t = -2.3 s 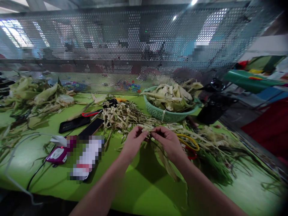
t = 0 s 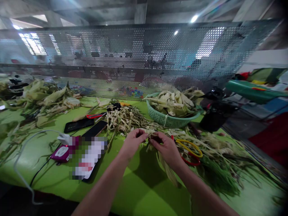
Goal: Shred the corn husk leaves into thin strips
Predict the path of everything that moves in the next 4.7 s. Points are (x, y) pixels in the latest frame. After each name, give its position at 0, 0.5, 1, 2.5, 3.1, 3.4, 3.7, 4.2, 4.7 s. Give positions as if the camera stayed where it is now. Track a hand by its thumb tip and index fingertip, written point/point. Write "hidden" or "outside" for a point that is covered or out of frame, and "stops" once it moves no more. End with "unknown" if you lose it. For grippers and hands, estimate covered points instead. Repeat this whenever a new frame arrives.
small knotted corn husk strip: (148, 137) (150, 136) (153, 135) (153, 132) (131, 116) hidden hidden hidden hidden
long pale corn husk leaf: (168, 170) (168, 170) (168, 170) (168, 170) (168, 170) (168, 170) (177, 169) (176, 130) (160, 124)
left hand: (149, 134)/(147, 135) (151, 138)/(150, 137) (152, 138)/(150, 136) (152, 136)/(151, 136) (132, 114)/(132, 116) (125, 113)/(121, 108) (133, 118)/(131, 113) (153, 124)/(154, 129) (162, 133)/(158, 130)
right hand: (149, 139)/(149, 137) (153, 135)/(153, 134) (158, 131)/(157, 130) (153, 127)/(155, 129) (158, 129)/(157, 130) (167, 149)/(163, 150) (168, 153)/(166, 154) (175, 125)/(170, 123) (163, 127)/(161, 108)

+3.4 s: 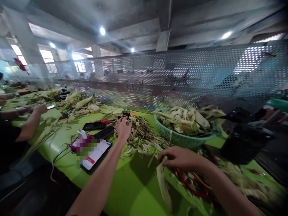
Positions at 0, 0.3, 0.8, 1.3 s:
long pale corn husk leaf: (163, 186) (170, 187) (170, 143) (159, 135)
left hand: (131, 121)/(129, 117) (136, 127)/(136, 122) (151, 134)/(153, 139) (160, 144)/(158, 142)
right hand: (164, 163)/(160, 164) (163, 166)/(162, 168) (169, 137)/(167, 136) (160, 138)/(163, 121)

